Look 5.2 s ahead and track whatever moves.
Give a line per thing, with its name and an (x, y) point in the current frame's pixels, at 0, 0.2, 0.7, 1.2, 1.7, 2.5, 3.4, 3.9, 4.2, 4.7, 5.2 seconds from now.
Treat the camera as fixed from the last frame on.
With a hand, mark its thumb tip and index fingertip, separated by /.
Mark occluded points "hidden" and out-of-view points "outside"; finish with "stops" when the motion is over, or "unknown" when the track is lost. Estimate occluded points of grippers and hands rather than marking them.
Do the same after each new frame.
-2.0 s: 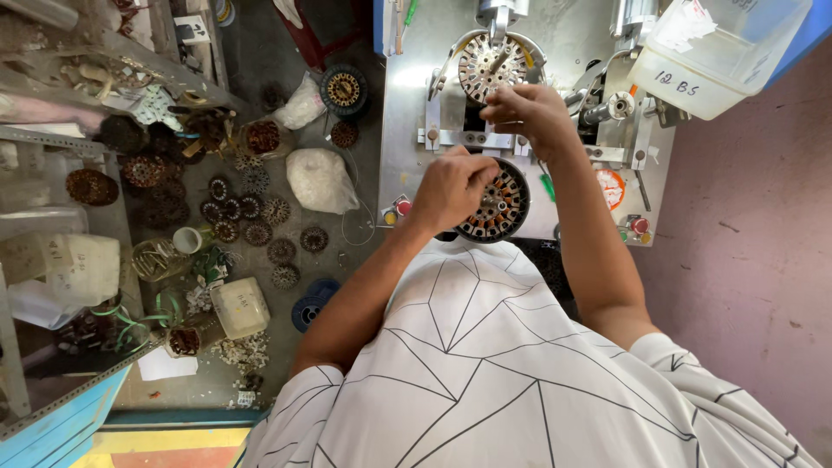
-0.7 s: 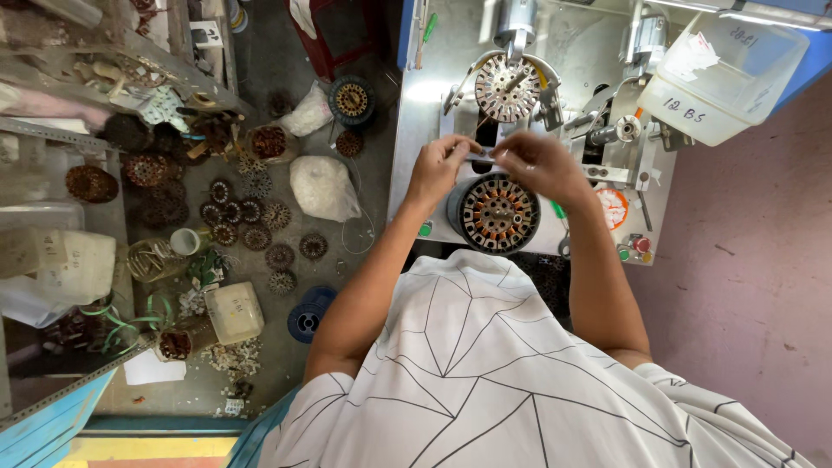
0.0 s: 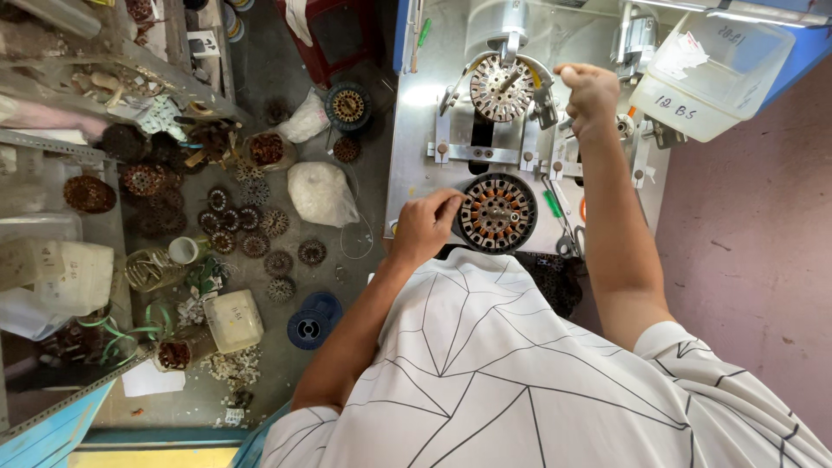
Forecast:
left hand: (460, 198)/(461, 197) (434, 212)/(436, 211) (436, 214)/(439, 211) (443, 223)/(443, 221) (437, 225)/(439, 223) (431, 218)/(431, 216) (443, 211)/(443, 209) (463, 221)/(465, 209) (491, 223)/(492, 200) (489, 214)/(487, 201) (499, 219)/(494, 182)
right hand: (566, 72)/(560, 71) (543, 119)/(541, 117) (521, 92)/(515, 90) (559, 115)/(550, 116) (539, 58)/(529, 62) (527, 112)/(526, 118) (524, 95)/(525, 112) (544, 145)/(539, 144) (534, 207)/(536, 197) (505, 218)/(497, 199) (539, 200)/(537, 195)

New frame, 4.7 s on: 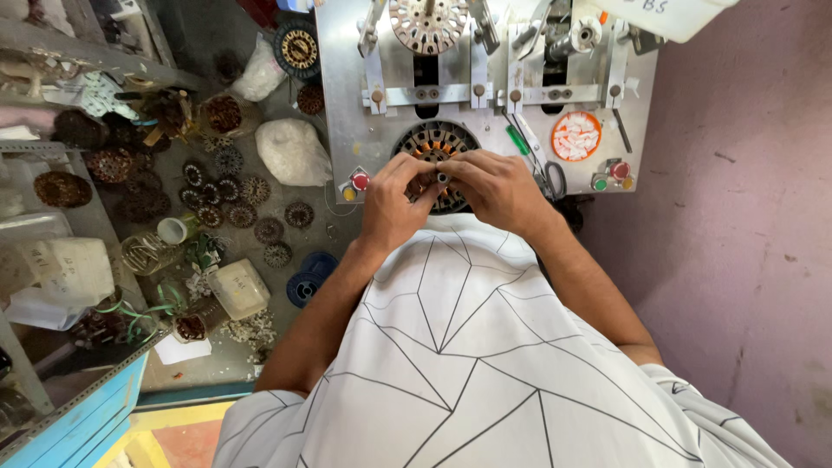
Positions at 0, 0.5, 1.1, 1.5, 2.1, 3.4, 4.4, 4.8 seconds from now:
copper-wound stator with steel shaft: (438, 165) (445, 164) (448, 161) (467, 170) (460, 182) (438, 176) (430, 171) (431, 162)
left hand: (441, 183)/(435, 170) (451, 188)/(437, 148) (467, 165)/(453, 165) (457, 177)/(450, 172) (407, 188)/(409, 183) (421, 183)/(418, 171) (249, 187)/(249, 189) (209, 187)/(208, 187)
right hand: (458, 184)/(444, 167) (482, 169)/(476, 164) (639, 456)/(597, 432) (651, 438)/outside (471, 252)/(497, 105) (423, 216)/(443, 140) (423, 221)/(429, 124) (406, 172)/(406, 171)

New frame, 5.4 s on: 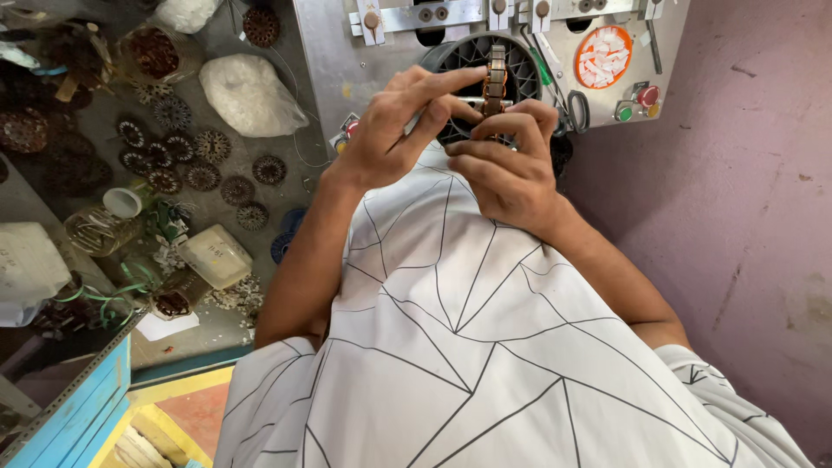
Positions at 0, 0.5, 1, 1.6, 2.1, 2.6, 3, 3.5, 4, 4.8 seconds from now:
copper-wound stator with steel shaft: (494, 94) (482, 91) (482, 97) (475, 106) (473, 126) (473, 110) (473, 108) hidden hidden hidden
left hand: (451, 106)/(476, 66) (440, 78)/(463, 60) (505, 152)/(502, 96) (543, 39)/(527, 62) (542, 93)/(553, 46) (514, 138)/(513, 111) (500, 125)/(488, 119) (503, 133)/(500, 122) (508, 130)/(507, 102) (504, 128)/(497, 119)
right hand: (454, 160)/(454, 157) (523, 97)/(534, 92) (527, 100)/(534, 97) (536, 126)/(541, 123) (539, 125)/(550, 110) (569, 109)/(587, 100) (571, 102)/(585, 92) (567, 90)/(583, 83) (526, 137)/(525, 108) (518, 118)/(524, 108)

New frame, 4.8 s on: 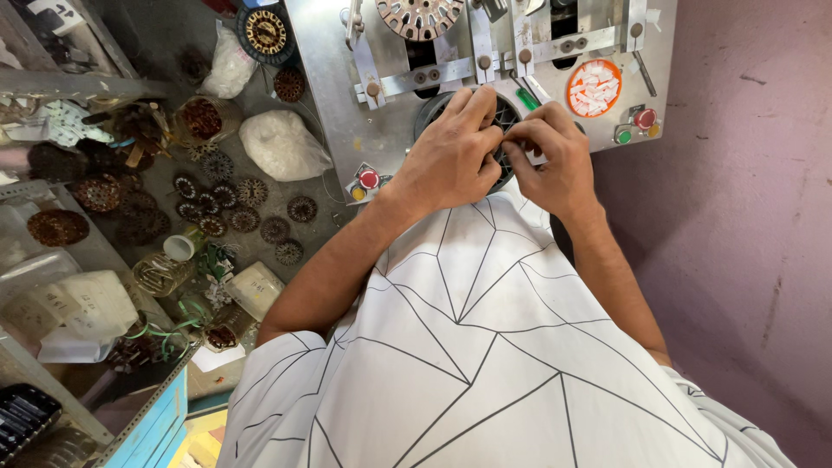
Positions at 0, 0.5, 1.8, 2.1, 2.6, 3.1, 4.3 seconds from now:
metal hex key: (536, 90) (536, 90) (536, 90) (536, 90) (536, 90) (536, 90) (474, 55)
left hand: (490, 159)/(483, 151) (497, 164)/(494, 150) (458, 4)/outside (456, 2)/outside outside (401, 153)/(377, 156) (449, 33)/(454, 30)
right hand: (505, 147)/(509, 139) (506, 164)/(509, 156) outside outside outside (541, 130)/(547, 114) (501, 72)/(495, 57)

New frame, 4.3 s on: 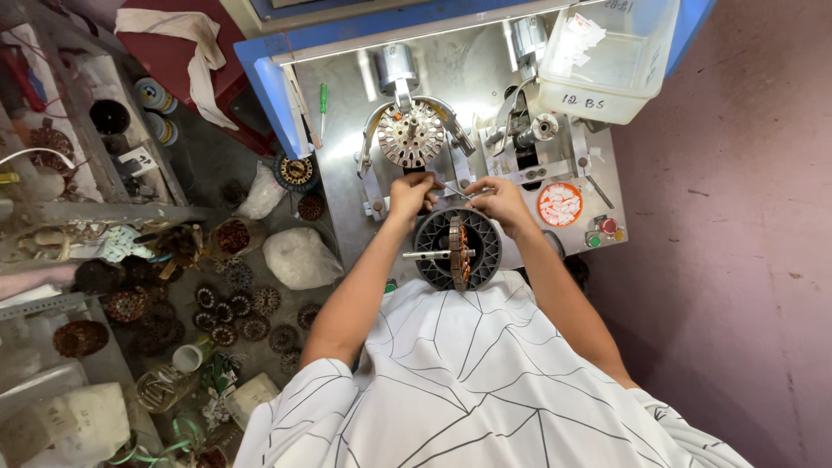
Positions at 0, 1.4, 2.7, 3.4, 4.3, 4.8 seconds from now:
metal hex key: (454, 191) (442, 183) (442, 185) (441, 186) (515, 212) (515, 212)
left hand: (430, 178)/(434, 175) (412, 160)/(413, 158) (418, 157)/(421, 159) (417, 156)/(420, 157) (449, 247)/(454, 235) (481, 259)/(490, 246)
right hand: (472, 204)/(466, 193) (456, 178)/(446, 190) (444, 193)/(452, 191) (449, 181)/(446, 192) (517, 242)/(523, 233) (491, 264)/(498, 252)

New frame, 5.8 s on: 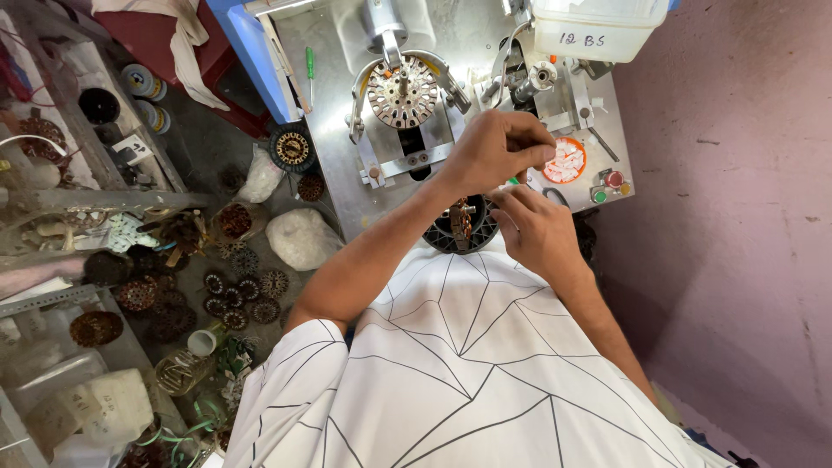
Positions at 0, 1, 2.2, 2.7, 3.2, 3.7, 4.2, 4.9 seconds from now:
left hand: (549, 152)/(548, 150) (469, 222)/(469, 183) (473, 211)/(457, 204) (464, 189)/(476, 180) (457, 208)/(460, 213) (465, 207)/(460, 205) stops
right hand: (497, 210)/(490, 193) (509, 202)/(510, 188) (515, 193)/(523, 184) (520, 203)/(523, 193) (511, 192)/(514, 184) (515, 181)/(520, 175) (494, 211)/(485, 201) (485, 234)/(495, 233)

